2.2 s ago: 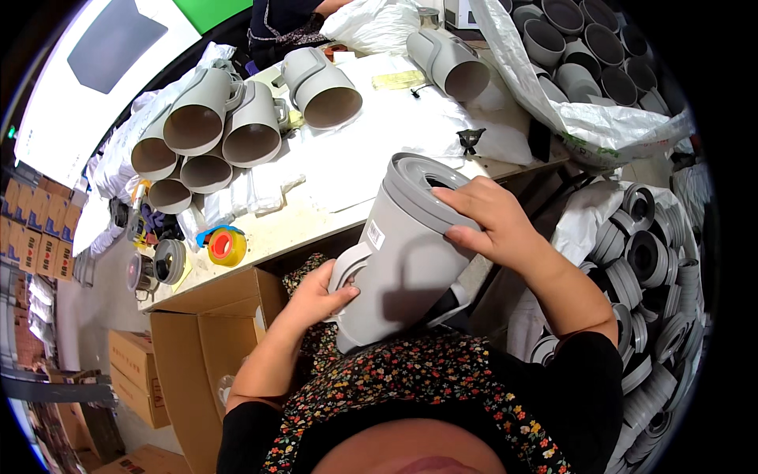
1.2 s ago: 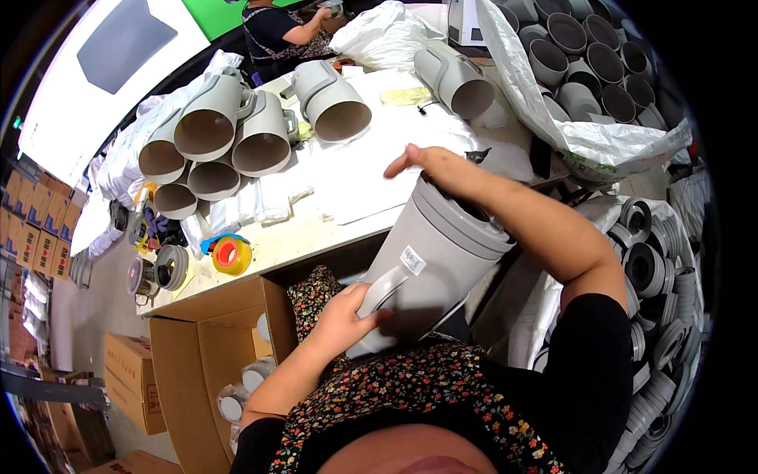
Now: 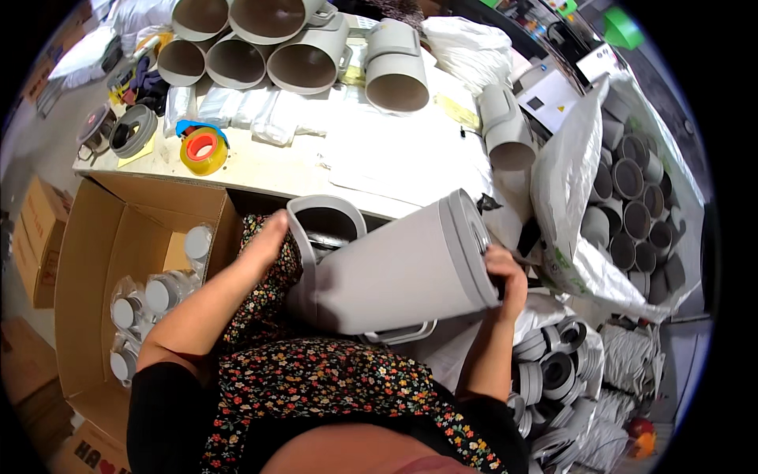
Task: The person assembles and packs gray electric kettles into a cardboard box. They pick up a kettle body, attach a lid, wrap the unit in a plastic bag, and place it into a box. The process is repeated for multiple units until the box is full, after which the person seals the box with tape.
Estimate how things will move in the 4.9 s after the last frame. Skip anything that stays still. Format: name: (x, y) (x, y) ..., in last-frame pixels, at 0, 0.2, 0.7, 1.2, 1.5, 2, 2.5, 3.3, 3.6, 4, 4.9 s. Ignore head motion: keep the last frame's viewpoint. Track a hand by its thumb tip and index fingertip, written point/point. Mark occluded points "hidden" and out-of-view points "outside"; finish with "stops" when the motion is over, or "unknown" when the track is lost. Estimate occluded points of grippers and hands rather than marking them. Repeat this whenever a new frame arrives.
gray kettle body: (385, 273) (394, 258) (392, 250) (399, 270) (389, 270) (389, 270) (365, 275) (330, 218) (329, 200) (202, 241) (157, 328)
round gray lid: (474, 246) (474, 257) (469, 257) (470, 263) (471, 276) (471, 276) (431, 242) (351, 131) (354, 129) (252, 127) hidden
clear plastic bag: hidden hidden (386, 154) (391, 149) (385, 157) (438, 166) (370, 228) (333, 207) (326, 206) (202, 247) (160, 331)
left hand: (289, 214)/(304, 214) (352, 265)/(365, 227) (351, 284)/(358, 228) (353, 289)/(360, 230) (358, 227)/(359, 212) (386, 170)/(386, 176) (308, 243)/(309, 244) (271, 255)/(265, 233) (345, 259)/(340, 221) (142, 262)/(132, 243) (148, 313)/(142, 303)
right hand: (516, 279)/(487, 269) (527, 268)/(498, 264) (389, 175)/(394, 166) (401, 162)/(397, 167) (390, 189)/(382, 197) (503, 247)/(492, 246) (423, 293)/(421, 282) (358, 307)/(353, 304) (322, 315)/(314, 314) (331, 294)/(324, 294) (495, 213)/(491, 212)

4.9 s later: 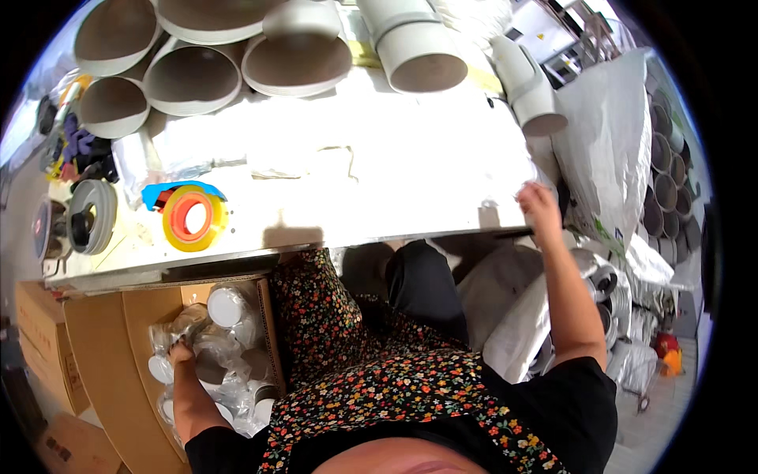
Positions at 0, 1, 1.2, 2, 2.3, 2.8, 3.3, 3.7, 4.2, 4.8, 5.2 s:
gray kettle body: (528, 85) (513, 208) (512, 253) (362, 257) (306, 223) (384, 267) (300, 268) (384, 257) (405, 274) (441, 302) (439, 313)
gray cup-shaped cap: hidden (660, 240) (660, 240) (654, 205) (638, 263) hidden hidden hidden hidden hidden hidden
round gray lid: hidden hidden hidden hidden hidden (553, 393) (553, 393) (553, 393) (561, 380) (559, 302) (530, 306)
left hand: (191, 346)/(183, 337) (325, 299)/(337, 280) (415, 330)/(440, 311) (321, 277)/(322, 276) (247, 259)/(263, 267) (330, 315)/(326, 297) (270, 367)/(267, 344) (331, 321)/(328, 289) (359, 307)/(353, 292) (375, 334)/(386, 288) (375, 338)/(380, 288)
right hand: (524, 191)/(520, 189) (567, 227)/(555, 208) (541, 291)/(532, 271) (626, 202)/(650, 194) (612, 271)/(648, 246) (419, 347)/(420, 331) (350, 285)/(345, 275) (478, 286)/(479, 278) (538, 379)/(549, 377) (574, 330)/(568, 318) (513, 353)/(536, 299)

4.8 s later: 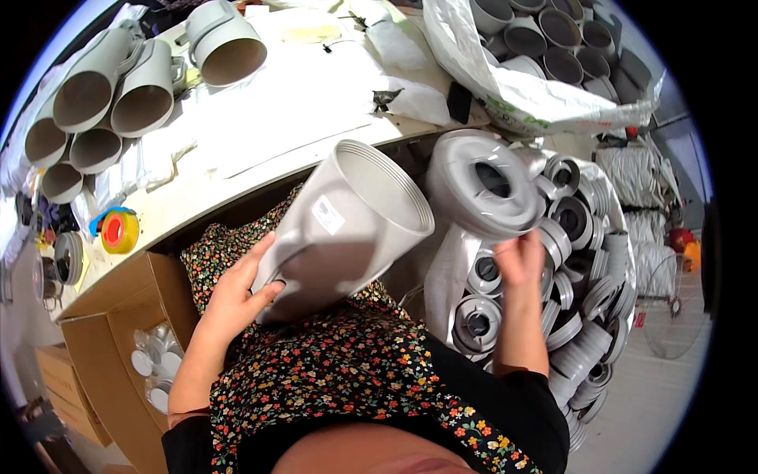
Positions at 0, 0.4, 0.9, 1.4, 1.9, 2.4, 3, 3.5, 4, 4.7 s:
gray kettle body: (341, 231) (325, 234) (321, 232) (318, 237) (291, 220) (304, 235) (300, 234) (301, 254) (289, 208) (163, 303)
round gray lid: (486, 184) (381, 168) (368, 165) (368, 161) (304, 127) (377, 178) (362, 169) (383, 192) (316, 130) (123, 206)
clear plastic bag: hidden hidden hidden hidden hidden (230, 121) (235, 141) (228, 117) (282, 186) (166, 304)
left hand: (278, 285)/(269, 235) (277, 287)/(265, 237) (266, 279)/(264, 229) (272, 274)/(272, 253) (328, 309)/(330, 277) (241, 224)/(262, 193) (239, 243)/(250, 198) (250, 147)/(242, 149) (224, 236)/(224, 229) (126, 338)/(117, 329)
right hand: (524, 209)/(511, 200) (420, 243)/(411, 169) (403, 231)/(392, 175) (393, 204)/(388, 164) (307, 133)/(324, 122) (418, 161)/(377, 153) (277, 133)/(280, 149) (291, 130)/(294, 129) (383, 238)/(381, 228) (256, 304)/(239, 299)

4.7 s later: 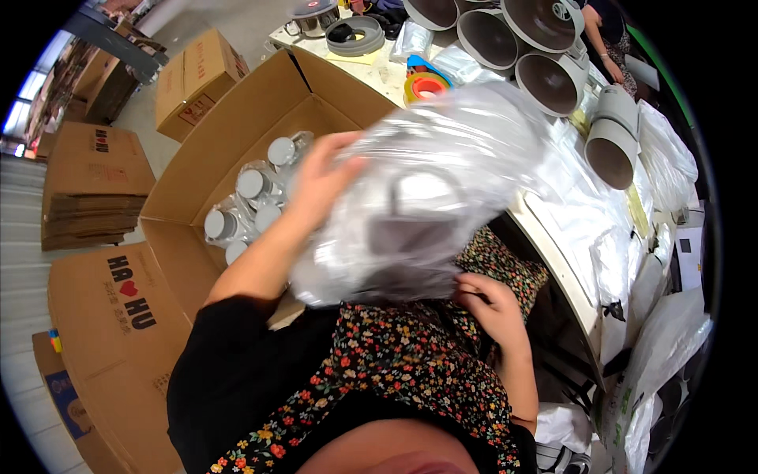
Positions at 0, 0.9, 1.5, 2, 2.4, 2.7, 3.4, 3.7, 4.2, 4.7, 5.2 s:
gray kettle body: (420, 196) (328, 136) stops
clear plastic bag: (420, 199) (330, 147) stops
gray kettle body: (614, 139) (614, 139) (638, 174) (510, 276) (474, 217) (480, 138) (519, 260) (538, 331) (550, 338) (557, 333) (549, 328)
gray cup-shaped cap: hidden hidden hidden hidden (671, 402) (515, 331) hidden hidden hidden hidden hidden
round gray lid: hidden hidden hidden hidden hidden hidden (503, 473) (577, 439) (600, 381) (613, 360) (610, 356)
left hand: (362, 160)/(358, 139) (357, 159)/(356, 159) (399, 160)/(407, 154) (509, 236)/(522, 214) (462, 177)/(461, 184) (436, 118)/(447, 129) (501, 253)/(510, 224) (502, 316)/(524, 287) (493, 315)/(525, 298) (514, 301)/(538, 281) (522, 281)/(530, 262)
right hand: (459, 297)/(455, 278) (500, 285)/(500, 275) (641, 187)/(636, 186) (639, 359)/(641, 351) (646, 399)/(650, 400) (490, 346)/(491, 333) (496, 462)/(500, 469) (556, 470)/(562, 457) (557, 430)/(600, 401) (577, 400)/(604, 378) (578, 388)/(602, 366)

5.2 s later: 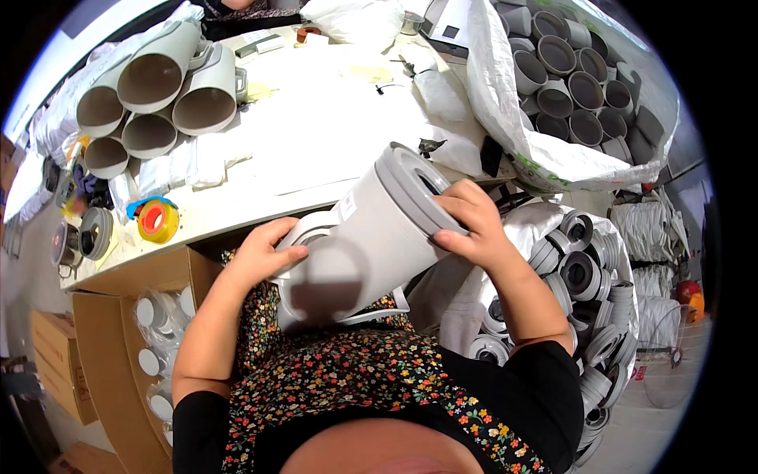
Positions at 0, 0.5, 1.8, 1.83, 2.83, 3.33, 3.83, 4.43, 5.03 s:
gray kettle body: (361, 246) (364, 243) (319, 232) (315, 234) (329, 219) (276, 209) (158, 357) (139, 362) (111, 369)
round gray lid: (423, 190) (402, 169) (406, 199) (402, 197) (372, 177) (273, 123) (99, 280) hidden hidden
clear plastic bag: hidden hidden (309, 143) (309, 143) (358, 198) (283, 209) (162, 360) (142, 364) (111, 362)
left hand: (305, 253)/(301, 231) (287, 250)/(280, 236) (298, 255)/(310, 212) (293, 251)/(309, 213) (261, 227)/(267, 225) (327, 278)/(310, 245) (122, 390)/(111, 381) (139, 325)/(135, 322) (175, 338)/(166, 334)
right hand: (434, 243)/(430, 203) (432, 208)/(414, 168) (327, 149)/(330, 159) (324, 150)/(325, 162) (463, 248)/(451, 232) (335, 316)/(331, 316) (305, 318)/(291, 311) (307, 288)/(303, 283) (260, 239)/(257, 239)

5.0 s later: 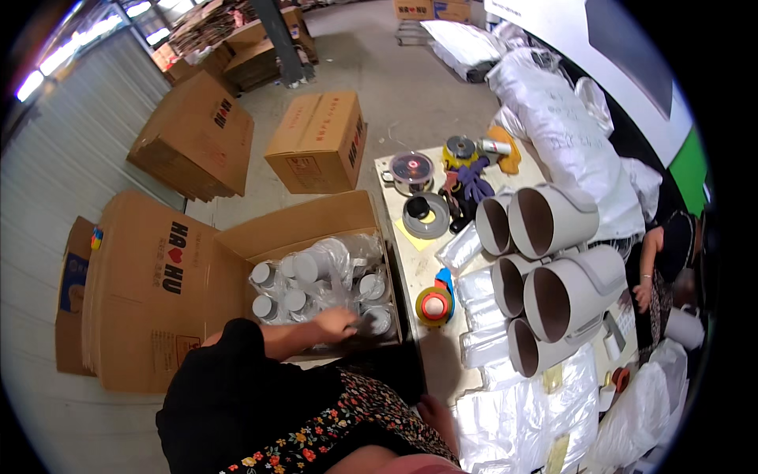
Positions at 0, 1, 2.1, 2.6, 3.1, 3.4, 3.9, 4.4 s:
gray kettle body: (320, 263) (296, 244) (344, 225) (343, 240) (338, 233) (338, 233) hidden hidden
gray cup-shaped cap: (308, 267) (291, 246) (345, 216) (341, 235) (340, 231) (340, 231) hidden hidden
clear plastic bag: (326, 263) (293, 236) (332, 224) (322, 235) (311, 224) (311, 224) hidden hidden
large cardboard box: (314, 278) (277, 264) (308, 290) (299, 292) (298, 281) (291, 268) (290, 271) (309, 267)
left hand: (353, 332)/(356, 319) (213, 278)/(207, 266) (207, 288)/(202, 286) (205, 298)/(202, 296) (241, 300)/(237, 287) (283, 303)/(281, 285) (310, 309)/(320, 296) (281, 245)/(282, 243)
right hand: (420, 406)/(424, 397) (271, 280)/(267, 271) (334, 212)/(340, 208) (338, 234)/(342, 226) (341, 237)/(349, 226) (380, 255)/(383, 255) (320, 343)/(316, 332) (332, 284)/(332, 269)

